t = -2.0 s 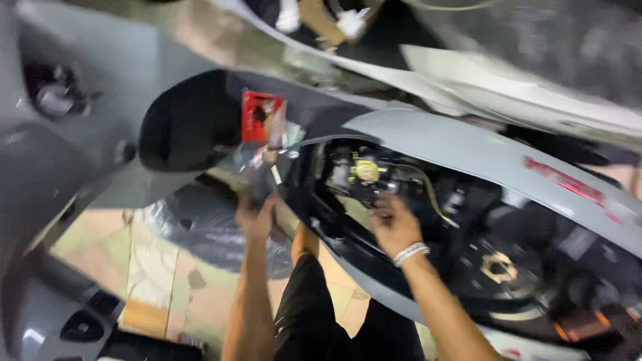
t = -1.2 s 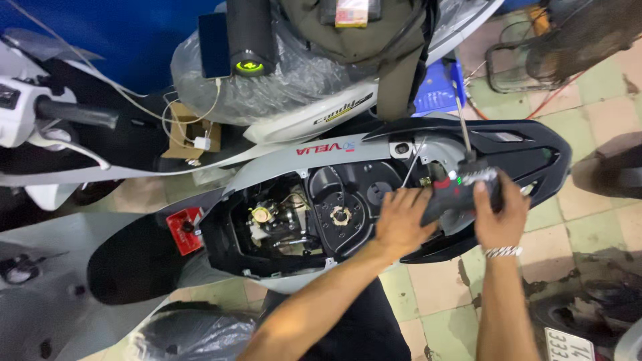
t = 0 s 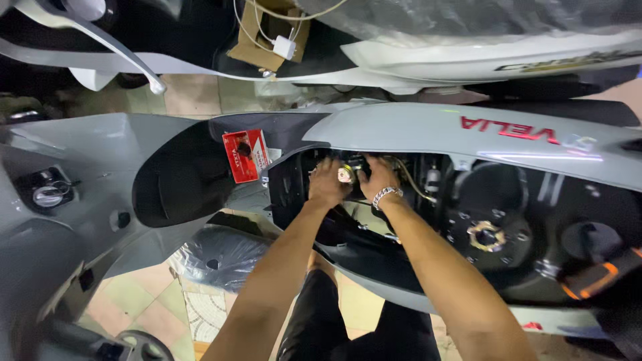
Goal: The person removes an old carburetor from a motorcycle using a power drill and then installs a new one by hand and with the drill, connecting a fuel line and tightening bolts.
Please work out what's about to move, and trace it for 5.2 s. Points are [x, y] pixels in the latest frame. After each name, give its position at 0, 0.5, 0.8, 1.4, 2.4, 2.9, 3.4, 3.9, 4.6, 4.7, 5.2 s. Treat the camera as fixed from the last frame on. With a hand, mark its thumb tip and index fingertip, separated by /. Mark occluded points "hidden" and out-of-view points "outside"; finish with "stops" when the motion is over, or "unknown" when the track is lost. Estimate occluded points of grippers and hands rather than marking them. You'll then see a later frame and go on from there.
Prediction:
metal carburetor with brass cap and drain hose: [346, 174] [345, 176] [349, 174] [329, 189] [248, 263] [236, 275] [287, 291] [303, 320] outside outside outside
left hand: [349, 189]/[340, 163] [356, 186]/[341, 158] [357, 184]/[342, 159] [345, 203]/[322, 175] [273, 272]/[235, 260] [259, 283]/[230, 276] [270, 284]/[277, 280] [291, 320]/[291, 296] outside/[391, 356] outside outside
right hand: [366, 172]/[369, 155] [358, 166]/[357, 166] [362, 167]/[378, 171] [376, 171]/[387, 166] [363, 222]/[374, 214] [383, 209]/[384, 208] [362, 237]/[359, 217] [362, 230]/[373, 206] outside outside outside

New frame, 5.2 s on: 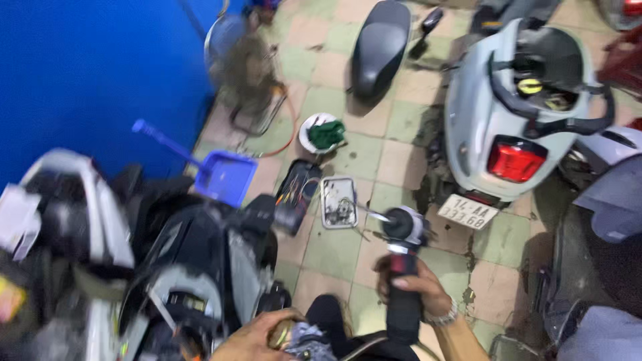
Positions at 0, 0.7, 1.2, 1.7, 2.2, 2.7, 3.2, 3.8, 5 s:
black and red cordless drill: [403, 263] [462, 95] [510, 13] [518, 21] outside [477, 17] [485, 5] [495, 35] [495, 35]
metal carburetor with brass cap and drain hose: [301, 341] [395, 62] outside outside outside outside outside outside outside
left hand: [292, 360]/[299, 322] [397, 70]/[391, 60] outside outside outside outside outside outside outside
right hand: [400, 284]/[378, 265] [461, 83]/[450, 81] outside outside/[517, 10] outside outside outside [490, 21]/[502, 32] outside

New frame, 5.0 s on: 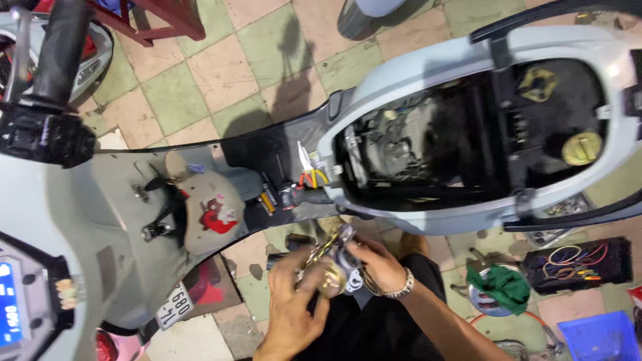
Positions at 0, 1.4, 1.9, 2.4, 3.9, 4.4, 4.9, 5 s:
metal carburetor with brass cap and drain hose: [333, 263] [373, 163] [397, 133] [403, 133] [406, 137] [407, 138] [403, 144] [395, 143]
fuel line with inline filter: hidden [415, 115] [447, 92] [461, 90] [461, 92] [464, 88] [457, 96] [453, 99]
left hand: [324, 291]/[324, 258] [346, 158]/[375, 152] [371, 128]/[396, 122] [389, 130]/[394, 124] [398, 138]/[401, 133] [402, 139]/[399, 131] [407, 140]/[393, 138] [398, 138]/[387, 139]
right hand: [348, 248]/[333, 240] [422, 151]/[428, 148] [433, 143]/[432, 142] [435, 141]/[434, 144] [432, 141]/[433, 144] [434, 138]/[435, 142] [433, 142]/[433, 141] [437, 142]/[437, 134]

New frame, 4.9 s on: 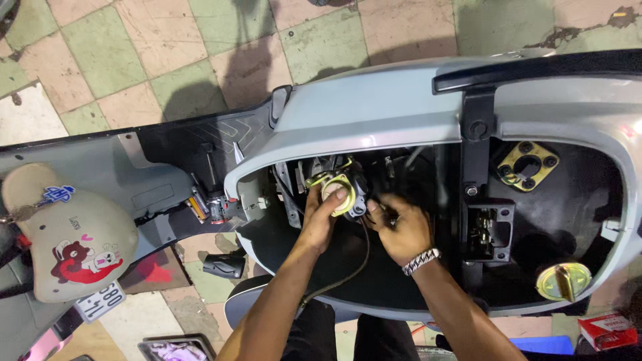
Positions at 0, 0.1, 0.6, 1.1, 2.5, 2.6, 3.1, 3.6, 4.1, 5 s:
metal carburetor with brass cap and drain hose: [340, 191] [331, 187] [308, 175] [321, 176] [320, 176] [333, 171] [360, 166] [369, 160] [363, 175] [369, 174]
fuel line with inline filter: [375, 207] [371, 206] [323, 195] stops
black cylindrical choke unit with cable: hidden hidden hidden hidden hidden hidden [396, 214] [391, 207] [384, 198] [381, 196]
left hand: [341, 192]/[334, 175] [330, 186]/[326, 174] [312, 178]/[293, 152] [324, 177]/[307, 154] [318, 173]/[318, 157] [333, 169]/[329, 154] [361, 166]/[336, 152] [374, 158]/[347, 138] [358, 176]/[365, 165] [377, 172]/[350, 159]
right hand: [371, 204]/[375, 198] [379, 202]/[383, 187] [398, 222]/[399, 210] [393, 196]/[394, 180] [401, 193]/[424, 170] [406, 193]/[429, 180] [397, 226]/[399, 204] [380, 214]/[389, 203] [378, 204]/[391, 190] [374, 199]/[383, 192]

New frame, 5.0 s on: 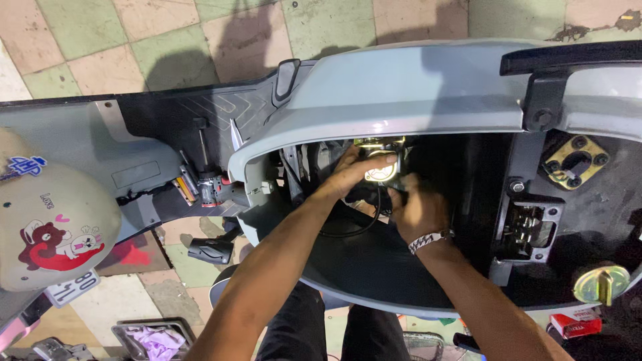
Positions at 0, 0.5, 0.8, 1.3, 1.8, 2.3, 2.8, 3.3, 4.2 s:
metal carburetor with brass cap and drain hose: [380, 162] [384, 163] [387, 161] [387, 162] [387, 160] [376, 171] [371, 166] [345, 172] [360, 163]
black cylindrical choke unit with cable: [397, 187] [392, 188] [392, 185] [395, 185] [392, 186] [384, 195] [375, 189] [358, 192] [365, 196]
left hand: [393, 161]/[359, 145] [396, 163]/[381, 142] [399, 158]/[381, 145] [398, 159]/[383, 137] [397, 152]/[374, 135] [379, 156]/[386, 152] [362, 143]/[373, 142] [321, 141]/[344, 142] [344, 139]/[349, 139]
right hand: [390, 189]/[399, 182] [390, 193]/[401, 179] [395, 201]/[403, 173] [391, 190]/[401, 182] [389, 194]/[401, 187] [375, 201]/[387, 189] [384, 191]/[364, 199] [356, 194]/[345, 193] [393, 207]/[382, 208]

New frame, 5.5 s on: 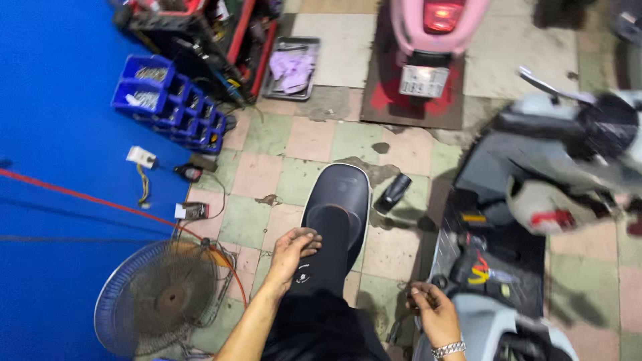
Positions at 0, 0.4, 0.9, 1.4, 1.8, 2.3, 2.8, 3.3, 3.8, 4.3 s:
left hand: [308, 236]/[315, 233] [268, 156]/[271, 154] [234, 69]/[239, 73] [276, 65]/[278, 67] [281, 81]/[283, 82] [269, 70]/[269, 71] [254, 92]/[254, 93] [221, 146]/[223, 148] [222, 108]/[219, 109] [228, 66]/[226, 71]
right hand: [415, 292]/[412, 288] [343, 188]/[341, 188] [263, 53]/[267, 56] [282, 59]/[283, 61] [281, 68]/[282, 70] [276, 64]/[276, 67] [258, 95]/[258, 99] [228, 142]/[230, 147] [235, 83]/[234, 88] [247, 56]/[247, 63]

